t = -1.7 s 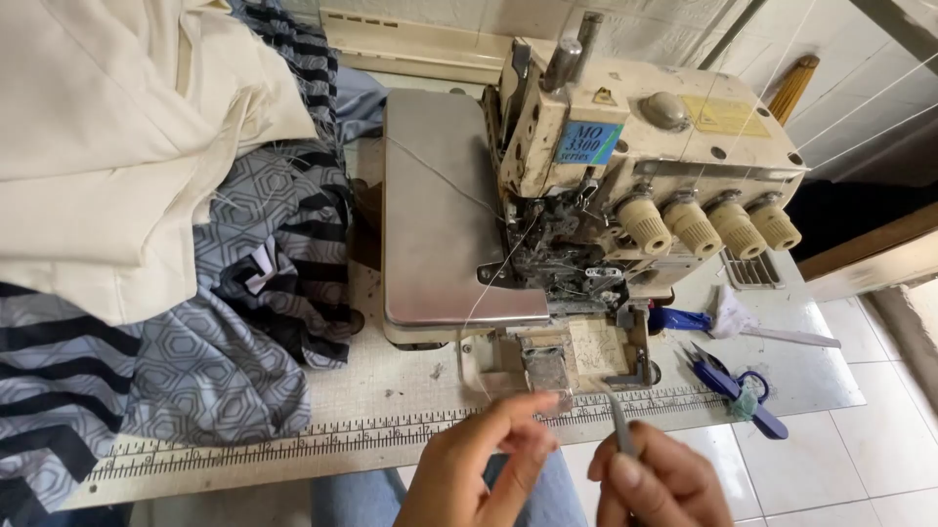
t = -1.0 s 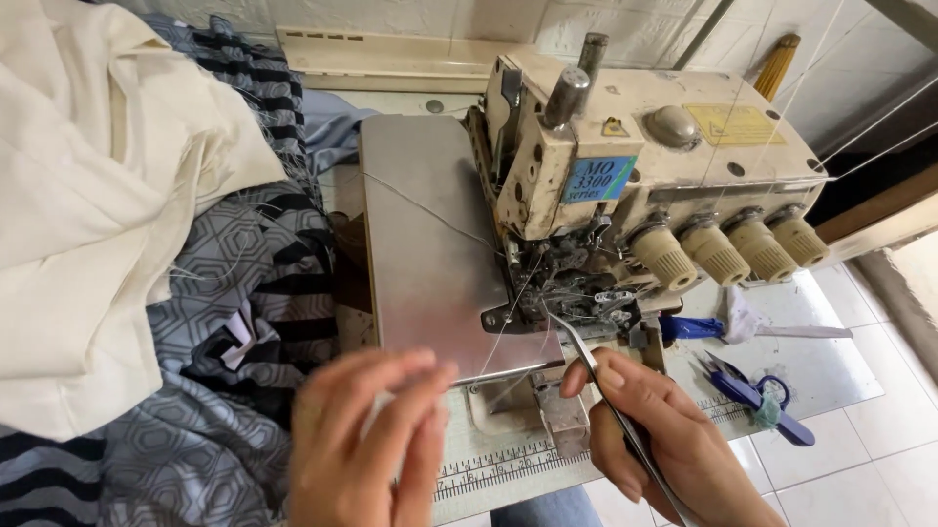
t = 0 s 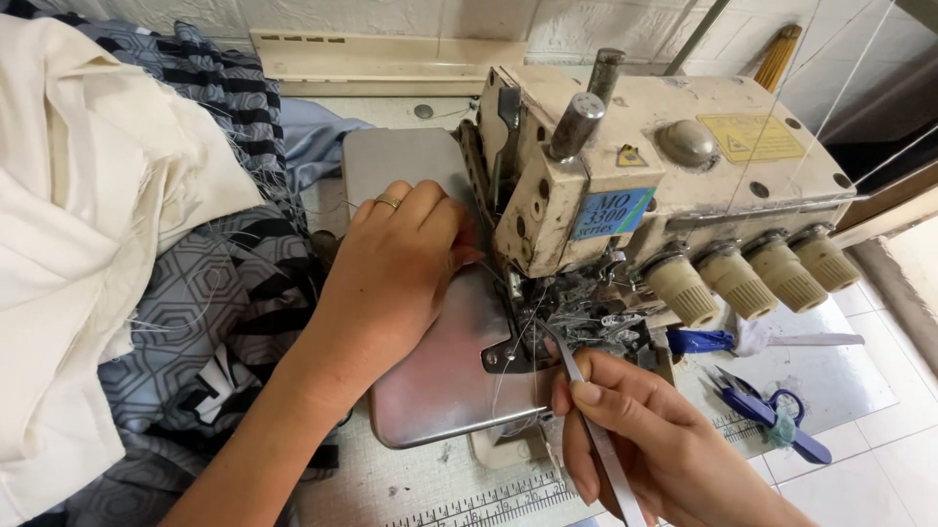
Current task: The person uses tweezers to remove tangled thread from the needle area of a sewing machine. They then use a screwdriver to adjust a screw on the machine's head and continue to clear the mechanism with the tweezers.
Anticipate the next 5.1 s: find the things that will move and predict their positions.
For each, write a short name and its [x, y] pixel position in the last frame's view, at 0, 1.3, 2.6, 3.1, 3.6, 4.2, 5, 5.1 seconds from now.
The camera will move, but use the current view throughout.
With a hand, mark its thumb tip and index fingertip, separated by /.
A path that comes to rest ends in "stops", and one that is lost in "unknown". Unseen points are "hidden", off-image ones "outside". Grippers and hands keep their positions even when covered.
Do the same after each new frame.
metal tweezers: [596, 429] [594, 429] outside [825, 411] outside outside [799, 418] [806, 412]
blue thread snips: [769, 417] [769, 417] [769, 417] [763, 405] outside outside [754, 408] [759, 398]
white sewing thread: [501, 369] [501, 369] [501, 369] [514, 377] [519, 377] [518, 372] stops
left hand: [442, 252]/[450, 243] [440, 251]/[443, 247] [611, 520]/[588, 432] outside outside outside outside outside
right hand: [572, 377]/[557, 408] [571, 375]/[558, 410] outside [804, 418]/[819, 394] outside outside [765, 432]/[778, 399] [769, 426]/[788, 383]

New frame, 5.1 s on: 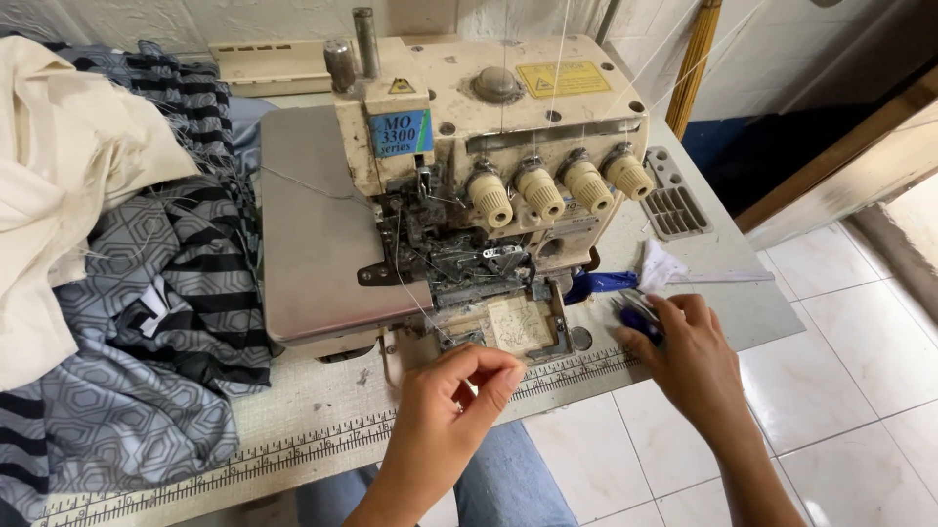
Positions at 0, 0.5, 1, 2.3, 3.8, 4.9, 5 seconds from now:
metal tweezers: [655, 319] [516, 411] [484, 408] [446, 419] [426, 328] [391, 314] [394, 316]
blue thread snips: [640, 322] [657, 343] stops
white sewing thread: [413, 299] [415, 292] [417, 286] [423, 291] [439, 285] stops
left hand: [518, 377]/[525, 377] [445, 373]/[456, 376] [398, 342]/[420, 345] [393, 347]/[411, 354] [210, 345]/[236, 330] [241, 345]/[258, 342] [245, 347]/[261, 343]
right hand: [618, 331]/[649, 299] [498, 413]/[495, 376] [468, 426]/[491, 424] [434, 430]/[441, 429] [409, 298]/[424, 312] [385, 289]/[393, 310] [389, 291]/[399, 308]

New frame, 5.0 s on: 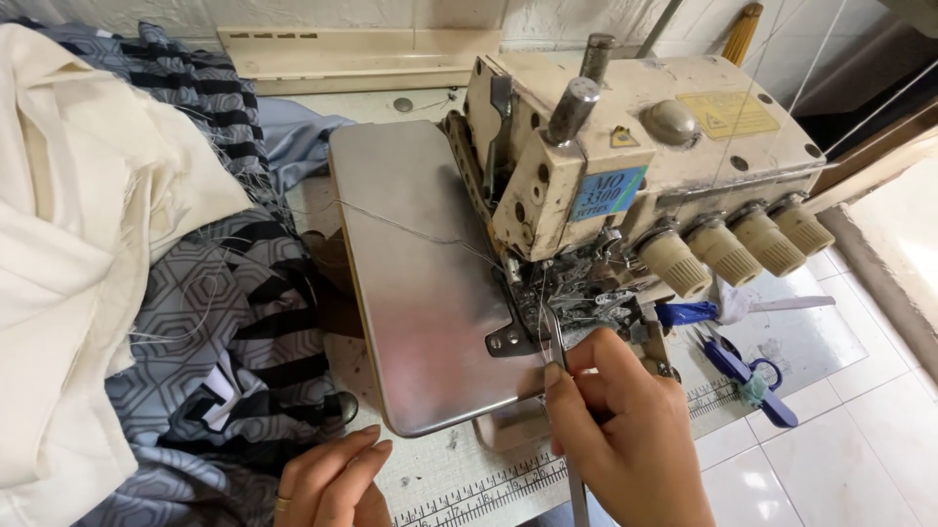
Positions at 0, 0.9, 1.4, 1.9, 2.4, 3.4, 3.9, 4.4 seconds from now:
metal tweezers: [567, 410] [584, 385] [585, 381] [587, 371] [578, 368] [576, 424] stops
white sewing thread: [541, 329] [536, 351] stops
left hand: [363, 447]/[386, 443] [368, 449]/[387, 447] [370, 448]/[389, 446] [367, 450]/[389, 446] [366, 448]/[389, 448] [344, 469]/[383, 460] stops
right hand: [555, 377]/[569, 398] [568, 386]/[580, 395] [570, 385]/[572, 375] [583, 385]/[583, 394] [574, 381]/[587, 408] [558, 376]/[575, 401] stops

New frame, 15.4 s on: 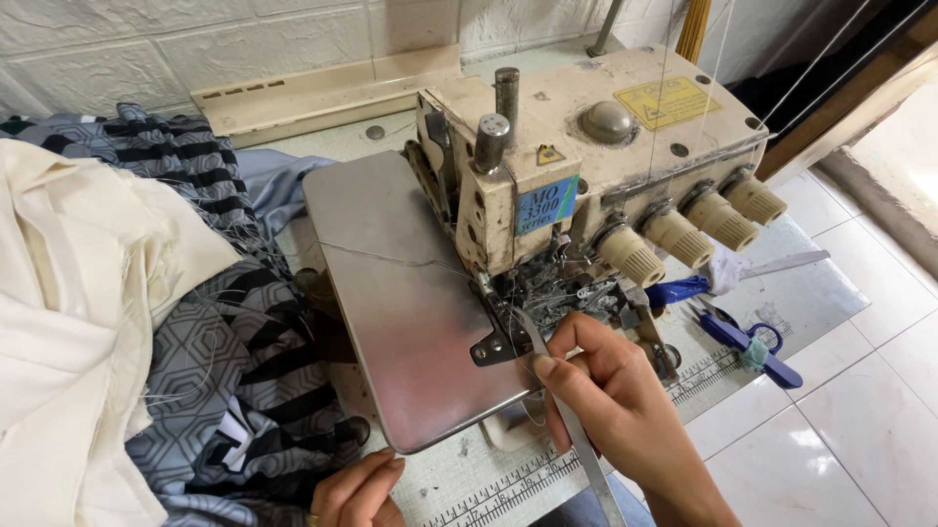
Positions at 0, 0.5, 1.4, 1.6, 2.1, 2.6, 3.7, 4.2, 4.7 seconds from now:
metal tweezers: [569, 417] [569, 417] [566, 415] [581, 431] [584, 501] hidden [346, 326] stops
white sewing thread: [517, 346] [517, 347] [516, 349] [520, 356] [537, 337] stops
left hand: [373, 466]/[399, 460] [374, 468]/[399, 460] [373, 480]/[397, 461] [385, 481]/[401, 464] outside/[534, 464] [411, 496]/[459, 465] [428, 287]/[440, 292] [428, 281]/[438, 287] [428, 278]/[440, 292]
right hand: [538, 359]/[557, 387] [539, 359]/[554, 388] [538, 360]/[553, 385] [553, 373]/[564, 395] [587, 523]/[546, 495] [611, 516]/[600, 521] [685, 378]/[685, 374] [680, 372]/[680, 367] [679, 372]/[679, 365]

